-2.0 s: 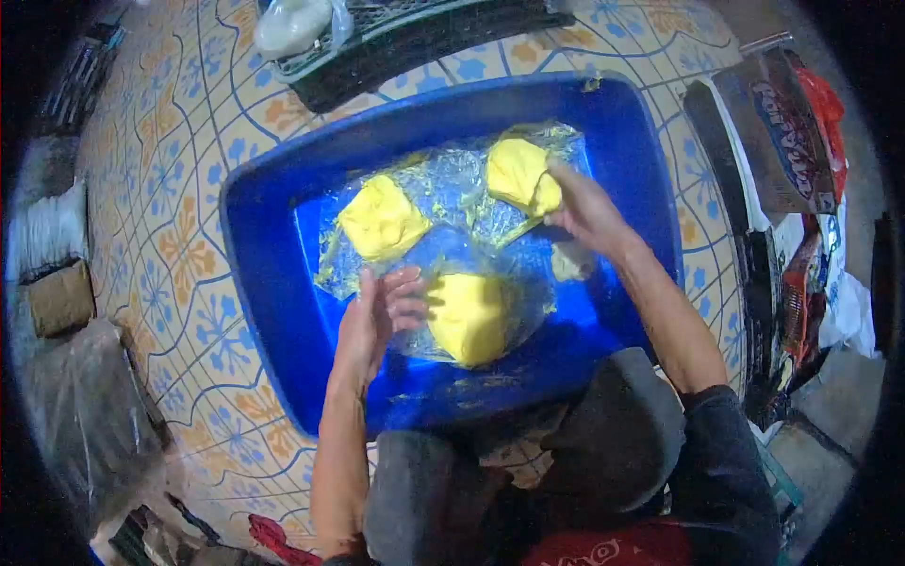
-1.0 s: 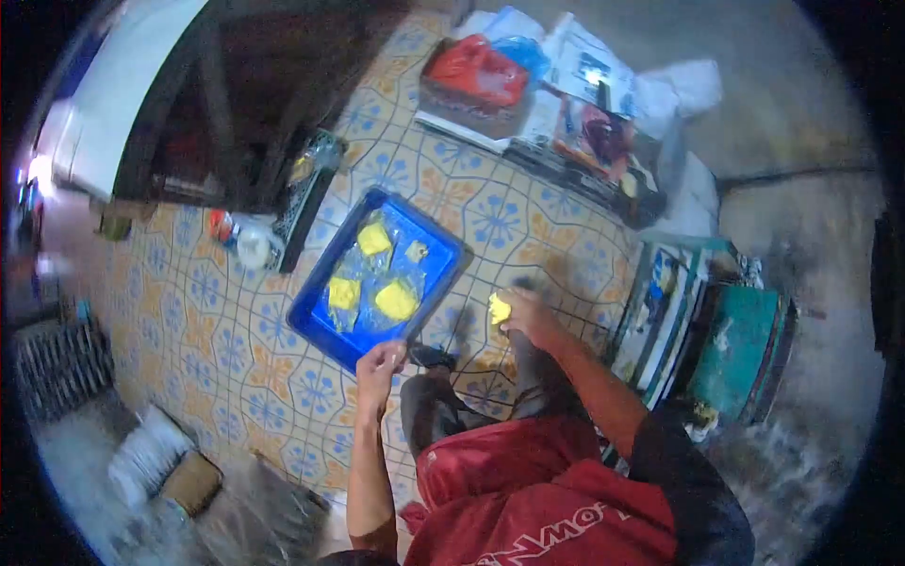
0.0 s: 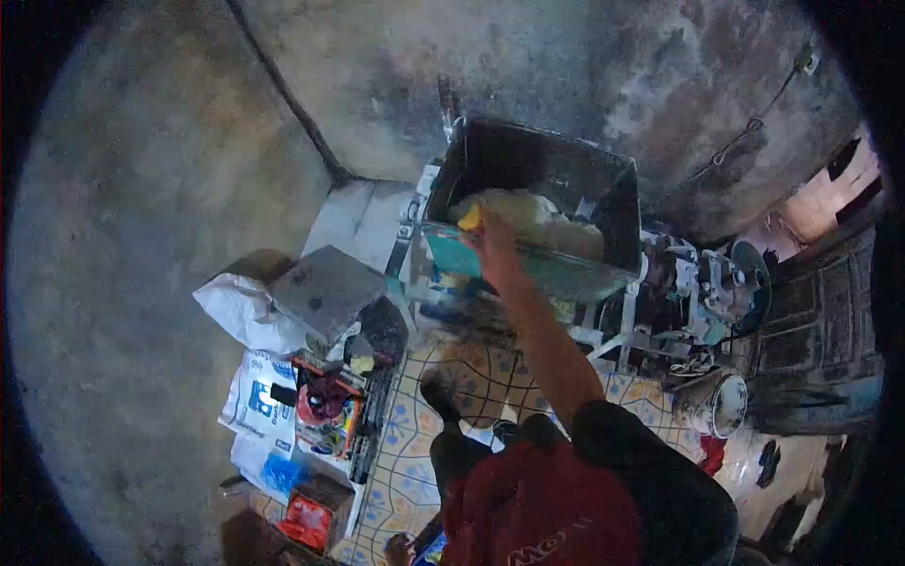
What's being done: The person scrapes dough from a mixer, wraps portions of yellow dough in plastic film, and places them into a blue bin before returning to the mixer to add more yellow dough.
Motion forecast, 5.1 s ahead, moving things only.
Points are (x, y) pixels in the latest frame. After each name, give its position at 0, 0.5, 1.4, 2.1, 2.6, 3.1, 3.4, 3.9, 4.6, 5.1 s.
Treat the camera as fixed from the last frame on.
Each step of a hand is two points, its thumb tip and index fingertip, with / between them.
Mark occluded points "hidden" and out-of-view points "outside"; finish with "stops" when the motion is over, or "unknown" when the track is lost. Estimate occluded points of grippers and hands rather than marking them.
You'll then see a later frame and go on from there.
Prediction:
small lump of yellow dough: (470, 218) (458, 207) (441, 190) stops
left hand: (408, 537)/(399, 529) (317, 443)/(321, 445) (376, 338)/(379, 331) (371, 358)/(369, 351) (373, 335)/(379, 332) (407, 213)/(410, 217) (408, 196)/(409, 203) (407, 198)/(401, 205) stops
right hand: (473, 218)/(470, 211) (404, 191)/(442, 191) (502, 190)/(498, 193) (440, 198)/(448, 204) (517, 241)/(515, 238) (608, 266)/(609, 263) (637, 241)/(636, 242) (618, 231)/(620, 229) (562, 216)/(559, 204) (586, 182)/(587, 191)

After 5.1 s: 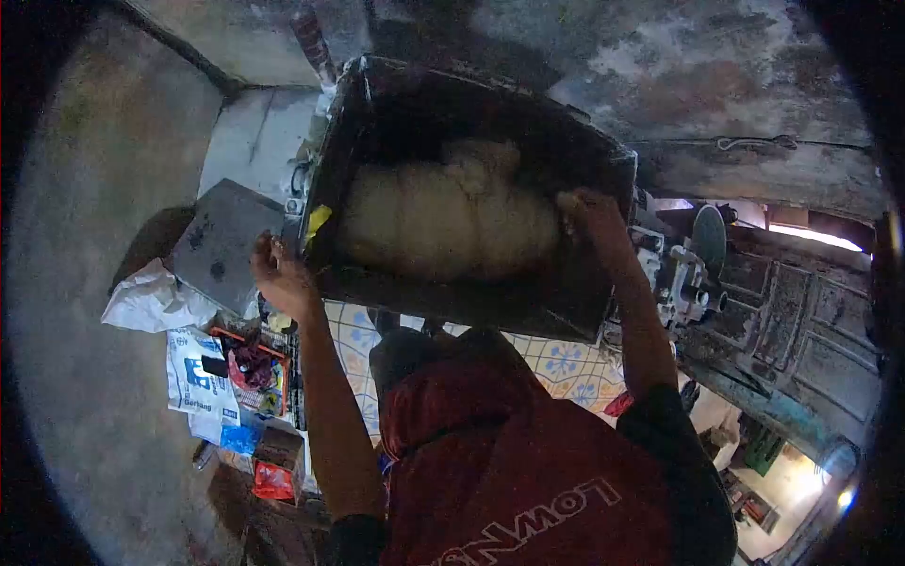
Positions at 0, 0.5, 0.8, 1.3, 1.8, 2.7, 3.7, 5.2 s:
right hand: (561, 205)/(559, 212) (526, 215)/(529, 205) (579, 185)/(578, 175) (526, 204)/(519, 177) (548, 201)/(552, 183) (562, 166)/(549, 172) (512, 224)/(509, 202) (610, 264)/(615, 265)

